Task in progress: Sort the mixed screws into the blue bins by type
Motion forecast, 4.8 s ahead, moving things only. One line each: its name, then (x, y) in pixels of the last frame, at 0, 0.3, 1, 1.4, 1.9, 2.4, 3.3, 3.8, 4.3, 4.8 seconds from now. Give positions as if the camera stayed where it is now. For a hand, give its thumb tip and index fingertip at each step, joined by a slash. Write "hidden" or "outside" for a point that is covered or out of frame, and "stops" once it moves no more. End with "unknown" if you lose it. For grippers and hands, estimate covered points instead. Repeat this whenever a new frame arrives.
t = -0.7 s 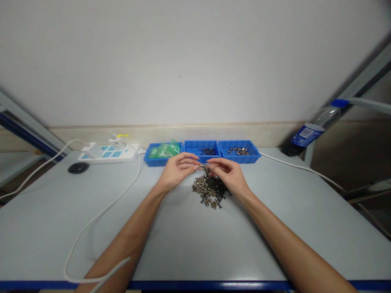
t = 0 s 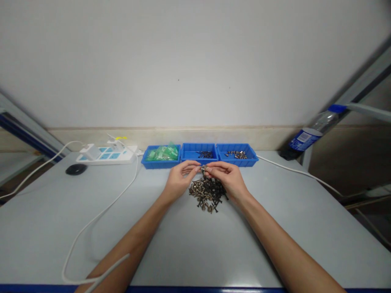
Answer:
silver screw: hidden hidden hidden hidden hidden hidden (194, 174) (202, 170) (204, 169) hidden
left hand: (199, 169)/(200, 165) (190, 179)/(208, 170) (198, 170)/(198, 163) (193, 176)/(198, 172) (192, 177)/(198, 171) (201, 174)/(195, 165) (195, 175)/(199, 172) (199, 171)/(200, 159) (200, 171)/(202, 163) (200, 174)/(212, 176)
right hand: (208, 168)/(207, 165) (229, 157)/(228, 153) (213, 169)/(210, 165) (209, 173)/(206, 168) (209, 173)/(205, 169) (205, 176)/(204, 170) (224, 161)/(222, 157) (205, 174)/(203, 169) (207, 170)/(205, 167) (233, 156)/(230, 153)

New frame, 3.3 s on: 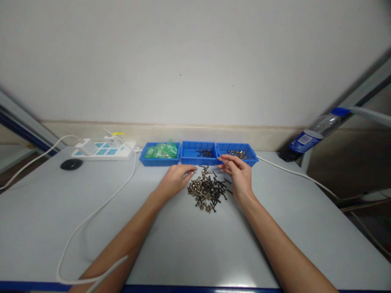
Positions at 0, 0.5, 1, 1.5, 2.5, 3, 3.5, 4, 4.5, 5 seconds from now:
silver screw: (192, 173) (201, 169) (204, 168) hidden hidden hidden hidden hidden hidden hidden
silver screw: hidden hidden hidden hidden hidden hidden hidden (201, 170) (209, 167) hidden
left hand: (194, 174)/(198, 171) (198, 170)/(200, 158) (199, 170)/(202, 162) (199, 173)/(211, 175) (194, 171)/(195, 169) (197, 175)/(199, 175) (191, 175)/(193, 176) (199, 173)/(197, 166) (199, 173)/(201, 170) (190, 178)/(198, 180)
right hand: (224, 161)/(222, 156) (204, 173)/(202, 168) (207, 169)/(204, 167) (234, 156)/(230, 152) (204, 174)/(202, 169) (205, 173)/(205, 169) (231, 157)/(229, 154) (205, 173)/(203, 169) (211, 164)/(207, 167) (233, 156)/(230, 151)

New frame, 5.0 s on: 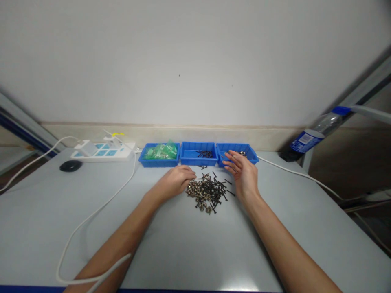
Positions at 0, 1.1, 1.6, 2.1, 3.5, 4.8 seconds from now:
left hand: (190, 179)/(199, 181) (200, 173)/(195, 166) (196, 181)/(212, 178) (191, 177)/(198, 180) (204, 183)/(214, 176) (200, 173)/(200, 163)
right hand: (233, 156)/(231, 151) (205, 172)/(204, 167) (226, 156)/(223, 154) (229, 155)/(226, 152) (231, 155)/(228, 152) (206, 172)/(202, 169)

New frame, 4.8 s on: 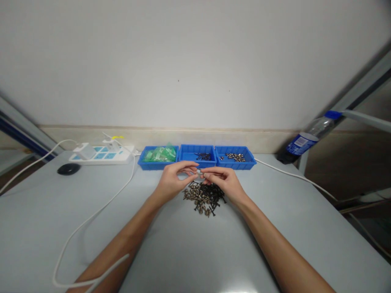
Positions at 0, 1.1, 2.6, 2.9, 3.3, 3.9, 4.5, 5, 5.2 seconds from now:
silver screw: hidden hidden (209, 165) (223, 158) hidden hidden hidden hidden hidden
black screw: hidden hidden hidden (188, 181) (194, 176) (200, 177) hidden hidden hidden
left hand: (199, 175)/(198, 165) (190, 180)/(202, 179) (192, 181)/(194, 180) (186, 181)/(188, 183) (193, 177)/(193, 176) (197, 180)/(198, 179) (191, 185)/(195, 185) (190, 182)/(193, 182) (193, 181)/(194, 181)
right hand: (205, 175)/(201, 172) (228, 159)/(225, 156) (214, 165)/(212, 164) (230, 160)/(227, 156) (216, 164)/(213, 163) (203, 179)/(201, 175) (212, 169)/(213, 150) (214, 167)/(211, 159) (212, 168)/(208, 163)

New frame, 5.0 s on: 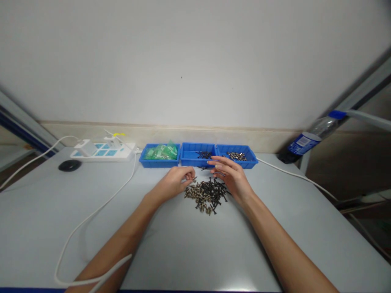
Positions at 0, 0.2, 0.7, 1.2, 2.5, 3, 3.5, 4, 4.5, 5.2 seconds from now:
black screw: (195, 178) (199, 177) (203, 175) hidden hidden hidden hidden hidden hidden hidden
black screw: hidden hidden hidden hidden (201, 179) (201, 179) (201, 178) (201, 170) (204, 174) hidden
left hand: (191, 180)/(194, 180) (194, 180)/(196, 179) (199, 175)/(198, 173) (201, 173)/(204, 175) (200, 169)/(201, 167) (204, 171)/(204, 167) (198, 177)/(199, 179) (200, 171)/(198, 169) (199, 177)/(201, 177) (193, 176)/(197, 179)
right hand: (216, 165)/(213, 158) (214, 167)/(210, 162) (207, 174)/(205, 172) (218, 163)/(215, 155) (211, 169)/(210, 165) (207, 173)/(206, 169) (217, 165)/(215, 154) (209, 170)/(207, 166) (206, 175)/(205, 172) (213, 167)/(211, 158)

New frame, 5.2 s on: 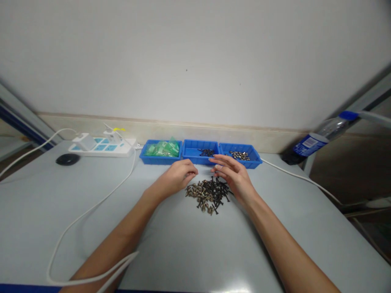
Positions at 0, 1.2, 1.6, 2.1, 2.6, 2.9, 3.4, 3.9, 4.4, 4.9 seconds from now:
silver screw: hidden hidden (189, 187) (194, 176) (203, 176) (212, 167) hidden hidden hidden hidden
silver screw: hidden hidden hidden hidden hidden hidden (195, 181) (199, 173) (201, 175) hidden
left hand: (195, 174)/(199, 177) (187, 185)/(192, 182) (184, 190)/(191, 189) (191, 179)/(194, 174) (202, 177)/(199, 169) (195, 181)/(196, 176) (193, 181)/(199, 177) (197, 175)/(197, 165) (199, 175)/(198, 170) (192, 198)/(195, 189)
right hand: (217, 166)/(215, 157) (234, 157)/(231, 149) (231, 157)/(228, 152) (223, 159)/(219, 159) (205, 181)/(203, 174) (213, 168)/(214, 164) (226, 158)/(226, 152) (211, 171)/(208, 166) (204, 179)/(203, 174) (227, 158)/(231, 150)

